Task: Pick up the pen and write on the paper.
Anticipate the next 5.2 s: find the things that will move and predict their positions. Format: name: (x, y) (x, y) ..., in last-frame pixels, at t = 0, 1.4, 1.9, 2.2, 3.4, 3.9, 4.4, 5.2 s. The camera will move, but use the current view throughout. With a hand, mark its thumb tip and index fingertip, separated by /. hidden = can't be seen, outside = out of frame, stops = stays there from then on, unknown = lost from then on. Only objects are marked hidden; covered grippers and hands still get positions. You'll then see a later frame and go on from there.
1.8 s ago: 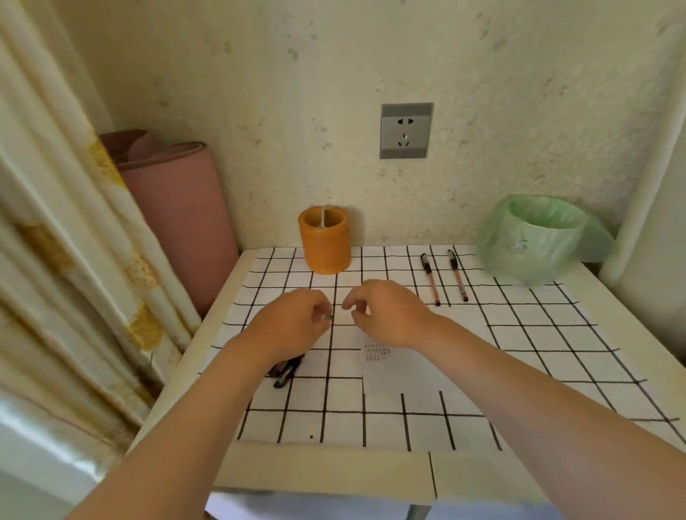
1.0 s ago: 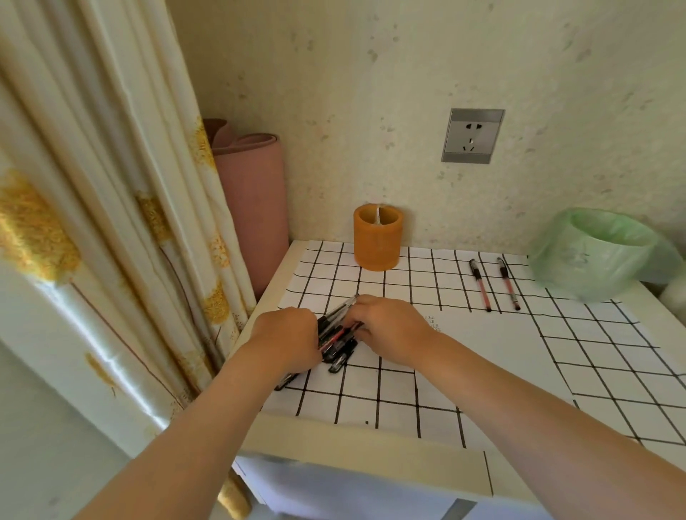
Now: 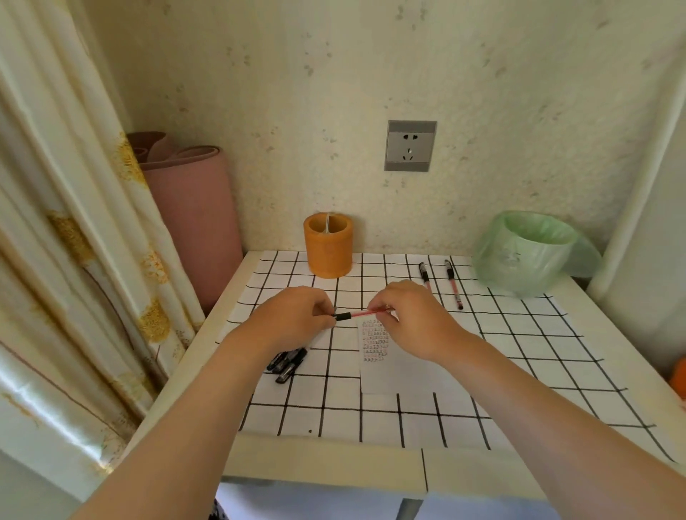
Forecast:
red gel pen with black grip: (361, 313) (419, 345) (428, 326) (427, 335) (428, 343) (427, 345) (428, 344) (426, 324)
clear pen cap with black clip: (331, 318) (356, 331) hidden hidden hidden hidden hidden (354, 350)
left hand: (335, 317)/(335, 315) (352, 333)/(361, 319) (365, 346)/(378, 322) (382, 372)/(382, 320) (386, 370)/(383, 320) (385, 370)/(384, 320) (385, 370)/(384, 319) (363, 329)/(371, 304)
right hand: (379, 312)/(368, 307) (412, 320)/(388, 316) (402, 334)/(389, 328) (395, 346)/(399, 345) (395, 352)/(403, 353) (395, 356)/(403, 355) (395, 356)/(400, 356) (397, 327)/(386, 322)

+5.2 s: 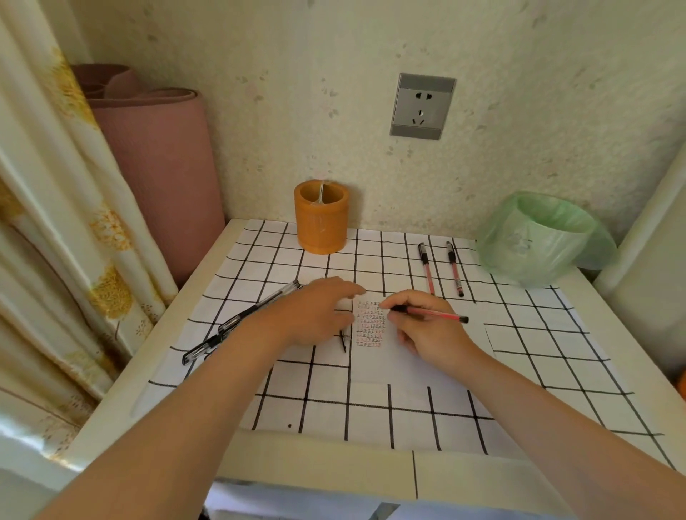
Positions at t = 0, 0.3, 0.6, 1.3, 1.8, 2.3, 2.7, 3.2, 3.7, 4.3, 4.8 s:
red gel pen with black grip: (426, 312) (406, 321) (419, 320) (409, 312) (413, 323) (400, 305) (418, 263) (444, 268) (444, 252) (437, 270) (437, 270)
clear pen cap with black clip: (343, 340) (343, 340) (343, 337) (354, 319) (374, 344) (362, 299) (393, 233) (438, 248) stops
left hand: (356, 314)/(366, 286) (314, 310)/(349, 307) (342, 336)/(351, 329) (350, 323)/(354, 312) (387, 338)/(378, 338) (362, 295)/(361, 296) (361, 279)/(349, 250) (377, 366)/(376, 300) (372, 344)/(369, 295) (260, 352)/(260, 342) (267, 355)/(267, 341)
right hand: (393, 314)/(382, 308) (403, 295)/(379, 280) (392, 301)/(388, 283) (385, 312)/(373, 310) (358, 356)/(397, 343) (376, 326)/(375, 306) (427, 283)/(418, 280) (438, 277)/(447, 295) (418, 272)/(427, 261) (290, 326)/(279, 321) (291, 328)/(282, 326)

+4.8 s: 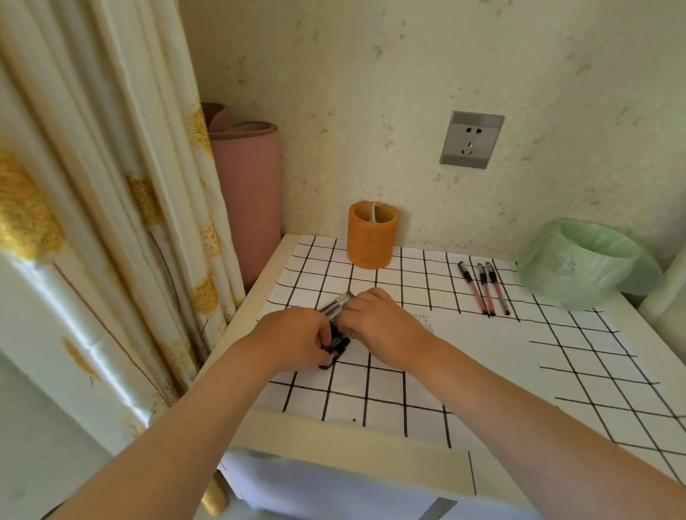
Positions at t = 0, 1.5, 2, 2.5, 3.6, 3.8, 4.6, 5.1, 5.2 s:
gray retractable pen: (341, 311) (473, 299) (475, 319) (456, 345) (455, 351) (456, 350) (456, 352) (467, 335) (465, 324)
left hand: (331, 355)/(331, 343) (425, 365)/(426, 316) (421, 372)/(424, 320) (416, 375)/(421, 321) (416, 376)/(423, 326) (417, 376)/(423, 326) (416, 377)/(423, 326) (417, 374)/(422, 322) (418, 371)/(420, 321)
right hand: (349, 334)/(342, 331) (480, 270)/(440, 296) (435, 331)/(440, 329) (417, 356)/(423, 354) (413, 362)/(419, 357) (414, 360)/(421, 354) (414, 363)/(420, 358) (421, 342)/(428, 341) (425, 330)/(425, 324)

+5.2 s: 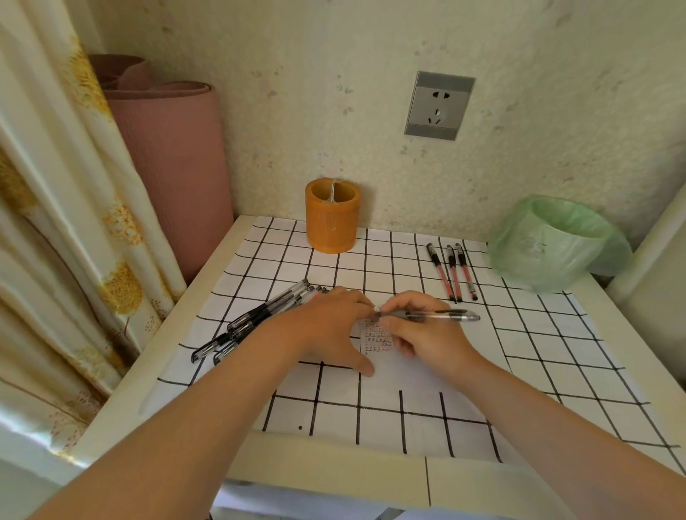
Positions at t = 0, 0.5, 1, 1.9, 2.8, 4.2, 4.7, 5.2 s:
gray retractable pen: (427, 315) (451, 277) (426, 296) (395, 271) (386, 267) stops
red gel pen with black grip: hidden hidden hidden hidden (298, 311) (336, 294) (400, 297) (425, 302)
clear pen cap with black clip: hidden hidden hidden hidden hidden (307, 295) (365, 291) (376, 291)
left hand: (376, 367)/(382, 311) (336, 322)/(330, 310) (326, 329)/(325, 314) (321, 323)/(323, 312) (288, 326)/(285, 317) (314, 298)/(305, 314) (377, 293)/(381, 297) (393, 293)/(392, 296)
right hand: (384, 322)/(384, 315) (422, 275)/(413, 264) (428, 246)/(430, 291) (395, 273)/(383, 274) (312, 302)/(303, 303) (335, 294)/(327, 288) (385, 297)/(377, 302) (396, 298)/(396, 304)

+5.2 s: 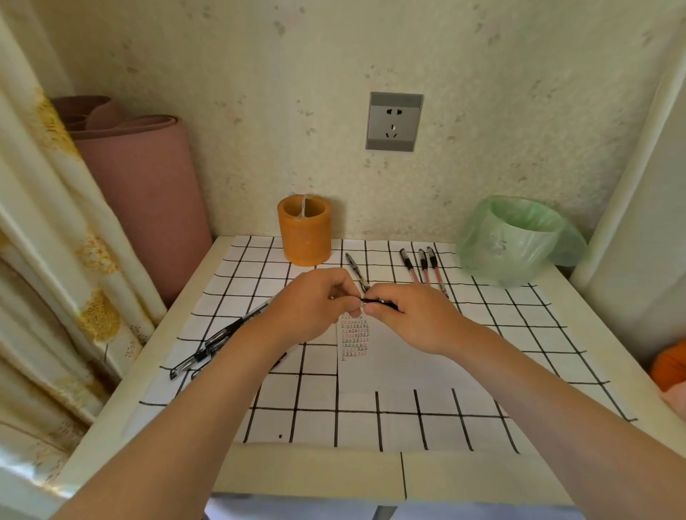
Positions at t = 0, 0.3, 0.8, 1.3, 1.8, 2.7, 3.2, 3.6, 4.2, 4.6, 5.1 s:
red gel pen with black grip: (392, 306) (400, 314) (408, 300) (412, 330) (412, 336) (410, 346) (410, 342) (411, 343) (418, 335) (409, 312) (404, 322)
clear pen cap with black clip: (345, 299) (336, 309) (333, 333) (342, 332) hidden hidden hidden hidden hidden (331, 332) (332, 313)
left hand: (361, 299)/(360, 302) (333, 308)/(336, 304) (334, 335)/(345, 324) (359, 372)/(359, 313) (363, 371)/(361, 308) (364, 372)/(361, 310) (364, 372)/(360, 311) (364, 371)/(360, 311) (363, 372)/(360, 311) (337, 339)/(340, 312) (337, 317)/(335, 309)
right hand: (365, 304)/(366, 309) (390, 311)/(378, 307) (384, 304)/(374, 312) (375, 341)/(379, 337) (378, 349)/(385, 347) (376, 353)/(383, 352) (376, 352)/(387, 350) (377, 355)/(385, 353) (377, 347)/(385, 347) (394, 310)/(378, 286) (386, 304)/(381, 287)

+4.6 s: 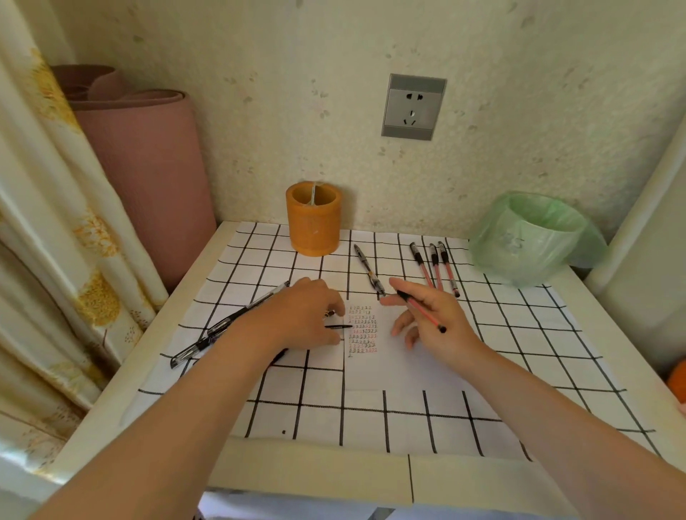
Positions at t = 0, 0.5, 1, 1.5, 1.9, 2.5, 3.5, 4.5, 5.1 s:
red gel pen with black grip: (420, 309) (417, 318) (400, 316) (404, 317) (411, 325) (395, 294) (424, 259) (425, 271) (425, 271)
clear pen cap with black clip: (338, 326) (340, 306) (344, 306) (368, 323) (372, 343) (351, 264) (419, 246) stops
clear gel pen with black grip: (259, 327) (259, 327) (259, 327) (259, 327) (259, 327) (259, 327) hidden (281, 338) (340, 305)
left hand: (344, 333)/(348, 306) (345, 311)/(343, 302) (352, 315)/(353, 305) (381, 337)/(375, 327) (385, 333)/(373, 341) (347, 262)/(346, 249) (370, 360)/(373, 304) (275, 346)/(276, 336) (328, 298)/(325, 295)
right hand: (404, 305)/(389, 280) (397, 299)/(392, 281) (380, 320)/(372, 311) (374, 339)/(385, 338) (360, 344)/(398, 346) (399, 303)/(391, 296) (422, 278)/(416, 266) (301, 329)/(297, 323) (336, 303)/(325, 299)

